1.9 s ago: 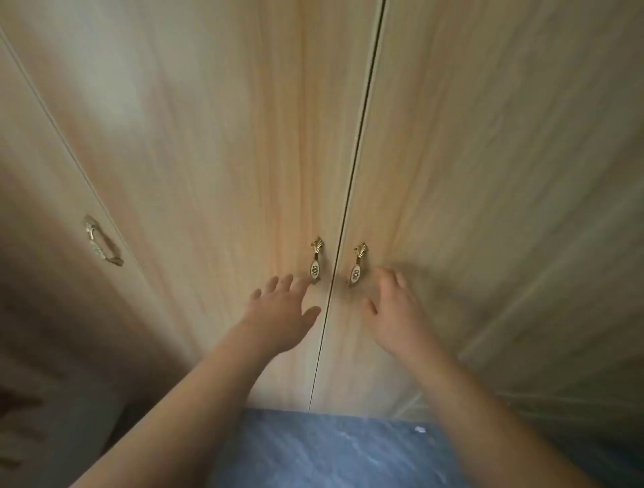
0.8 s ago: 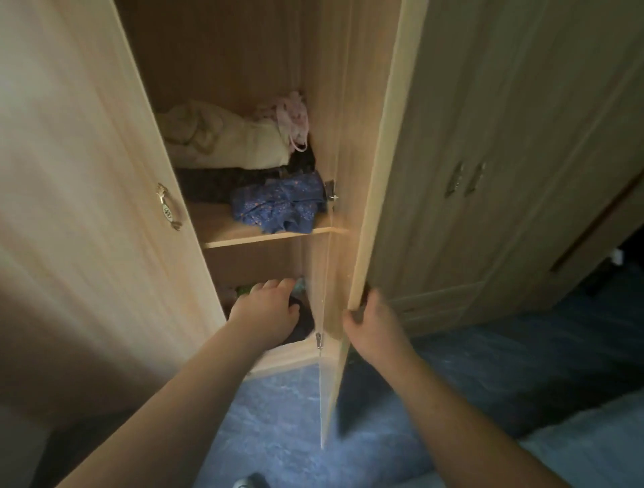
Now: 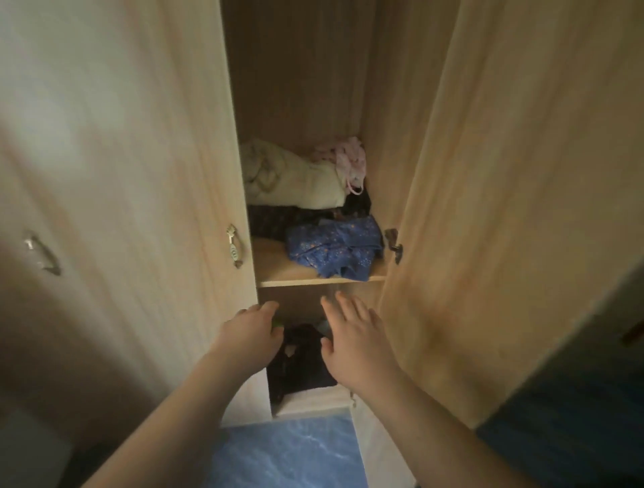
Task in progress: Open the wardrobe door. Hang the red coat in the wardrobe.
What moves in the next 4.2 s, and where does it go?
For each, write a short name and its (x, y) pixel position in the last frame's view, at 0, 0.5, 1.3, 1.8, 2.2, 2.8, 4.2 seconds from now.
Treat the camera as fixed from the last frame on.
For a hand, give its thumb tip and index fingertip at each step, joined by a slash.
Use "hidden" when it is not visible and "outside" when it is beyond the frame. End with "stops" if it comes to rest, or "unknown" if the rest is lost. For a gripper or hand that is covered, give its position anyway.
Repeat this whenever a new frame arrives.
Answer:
wooden wardrobe door: (141, 211) (136, 188) outside outside stops
left hand: (281, 320)/(278, 298) (243, 255)/(236, 239) (45, 411)/(38, 389) outside outside unknown
right hand: (322, 336)/(326, 294) (273, 286)/(279, 260) (62, 457)/(74, 392) outside outside unknown

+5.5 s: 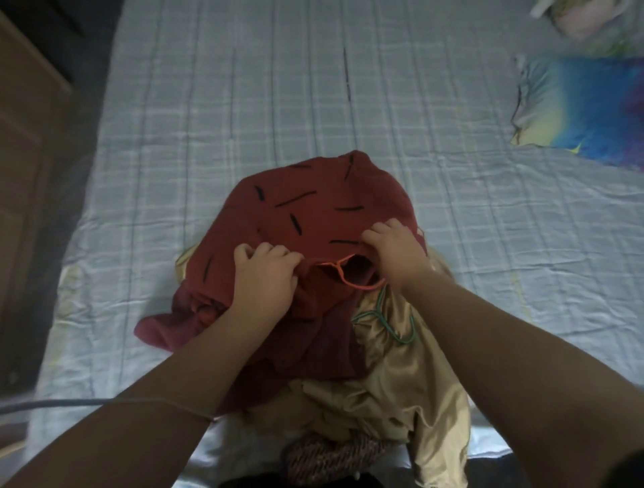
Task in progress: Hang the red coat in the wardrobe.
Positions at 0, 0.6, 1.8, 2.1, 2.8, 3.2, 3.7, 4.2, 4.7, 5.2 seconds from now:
red coat with black dashes on an orange hanger: (302, 226) (312, 295) hidden hidden hidden hidden hidden hidden hidden hidden
left hand: (289, 275)/(296, 261) (243, 267)/(248, 230) unknown
right hand: (371, 254)/(363, 246) (471, 193)/(453, 170) unknown

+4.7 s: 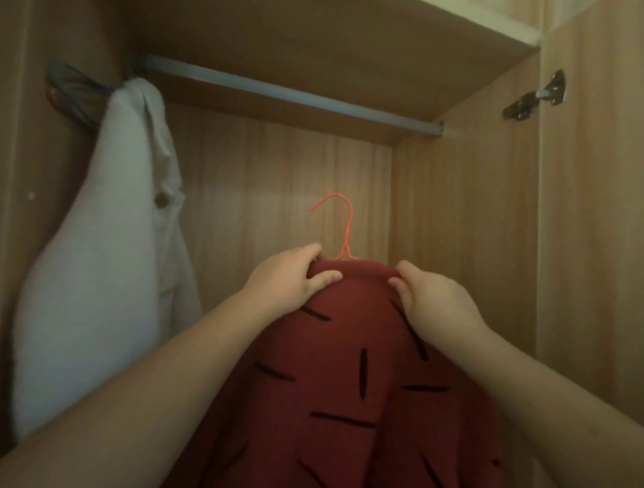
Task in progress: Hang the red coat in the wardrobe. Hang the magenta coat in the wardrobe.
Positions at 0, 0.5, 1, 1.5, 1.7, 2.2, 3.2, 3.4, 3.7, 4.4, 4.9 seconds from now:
red coat with black dashes on an orange hanger: (347, 382) (382, 299) (406, 224) (401, 222) (406, 232) (433, 285) hidden hidden hidden hidden hidden
left hand: (340, 272)/(316, 269) (347, 224)/(335, 230) (377, 169)/(376, 155) (382, 186)/(385, 166) (374, 197)/(376, 177) (422, 342)/(428, 310) unknown
right hand: (391, 279)/(405, 288) (424, 238)/(436, 240) (444, 162)/(447, 164) (436, 168)/(433, 166) (440, 172)/(440, 170) (468, 336)/(464, 298) unknown

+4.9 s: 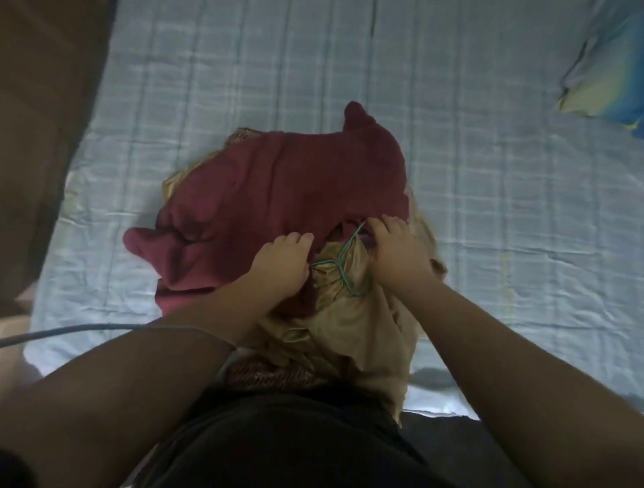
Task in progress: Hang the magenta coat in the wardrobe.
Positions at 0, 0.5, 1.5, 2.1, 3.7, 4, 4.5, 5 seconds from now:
magenta coat on a teal hanger: (282, 196) (276, 198) (269, 223) outside hidden hidden hidden hidden
left hand: (308, 262)/(308, 234) (306, 266)/(293, 232) (204, 282)/(197, 267) unknown
right hand: (369, 243)/(372, 219) (363, 219)/(354, 199) (326, 294)/(325, 254) unknown

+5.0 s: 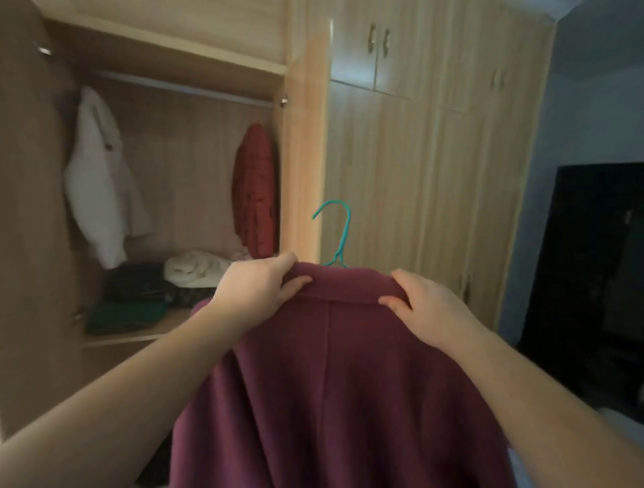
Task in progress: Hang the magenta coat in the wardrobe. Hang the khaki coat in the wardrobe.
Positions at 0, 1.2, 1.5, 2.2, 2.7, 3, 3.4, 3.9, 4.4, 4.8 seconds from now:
magenta coat on a teal hanger: (337, 382) (213, 240) (224, 209) (239, 158) (240, 155) (238, 163) (229, 184) hidden hidden hidden
left hand: (307, 281)/(285, 274) (189, 198)/(186, 186) (202, 182)/(200, 161) (228, 136)/(227, 120) (228, 134)/(228, 121) (232, 142)/(231, 128) (254, 189)/(258, 175) (291, 356)/(315, 339) outside outside
right hand: (378, 297)/(385, 282) (230, 193)/(239, 192) (239, 170)/(247, 171) (246, 124)/(254, 123) (251, 120)/(257, 117) (251, 134)/(255, 124) (267, 190)/(272, 178) (285, 375)/(309, 366) outside outside

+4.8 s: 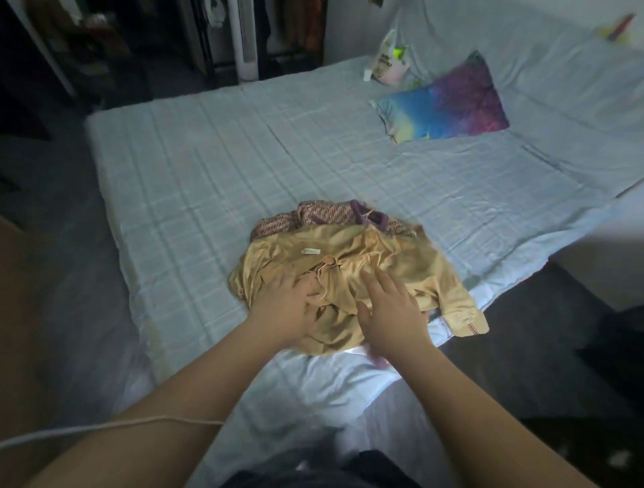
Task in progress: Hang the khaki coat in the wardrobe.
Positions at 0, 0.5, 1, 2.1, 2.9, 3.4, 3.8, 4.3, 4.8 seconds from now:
khaki coat on a pink hanger: (342, 277) (342, 277) (322, 275) (380, 307) (481, 216) (502, 160) (547, 184) (574, 174) (545, 207)
left hand: (314, 302)/(312, 271) (317, 275)/(302, 259) (310, 275)/(298, 267) (301, 290)/(295, 253) outside unknown
right hand: (359, 299)/(365, 270) (360, 258)/(349, 246) (336, 256)/(328, 256) (390, 255)/(383, 251) outside outside outside outside outside

